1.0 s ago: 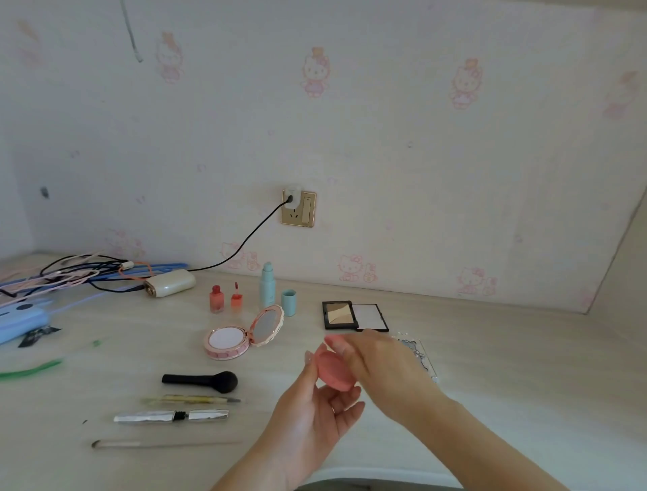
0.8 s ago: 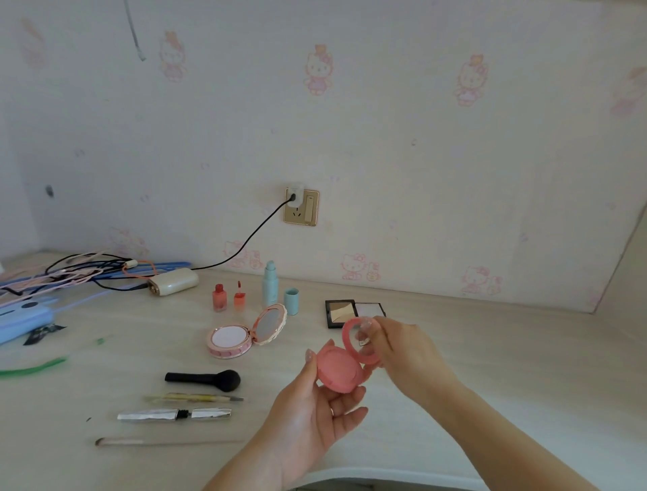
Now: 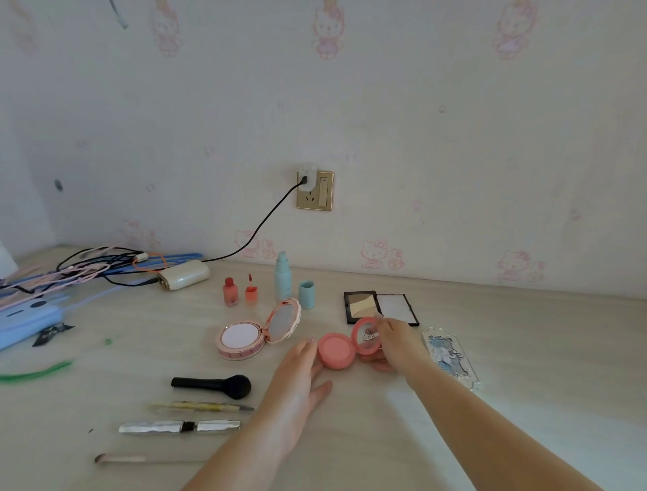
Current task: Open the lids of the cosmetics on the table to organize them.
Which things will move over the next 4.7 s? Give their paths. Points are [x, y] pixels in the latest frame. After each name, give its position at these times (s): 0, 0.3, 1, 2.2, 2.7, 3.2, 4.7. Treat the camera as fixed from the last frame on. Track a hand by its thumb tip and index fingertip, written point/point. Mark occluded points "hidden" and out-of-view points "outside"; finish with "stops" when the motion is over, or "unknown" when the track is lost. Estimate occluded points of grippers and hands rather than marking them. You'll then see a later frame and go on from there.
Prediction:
ornate white eyeshadow palette: [451, 357] [451, 357] [448, 361] [514, 382] [515, 384] [487, 371] [463, 359]
left hand: [318, 339]/[320, 340] [321, 335]/[321, 337] [451, 400]/[417, 349] [513, 387]/[527, 371] [486, 384]/[515, 385] [462, 367]/[428, 341] [445, 360]/[419, 330]
right hand: [381, 314]/[367, 333] [373, 314]/[364, 335] [437, 376]/[456, 341] [508, 410]/[528, 362] [573, 391]/[528, 356] [528, 359]/[496, 359] [495, 341]/[487, 341]

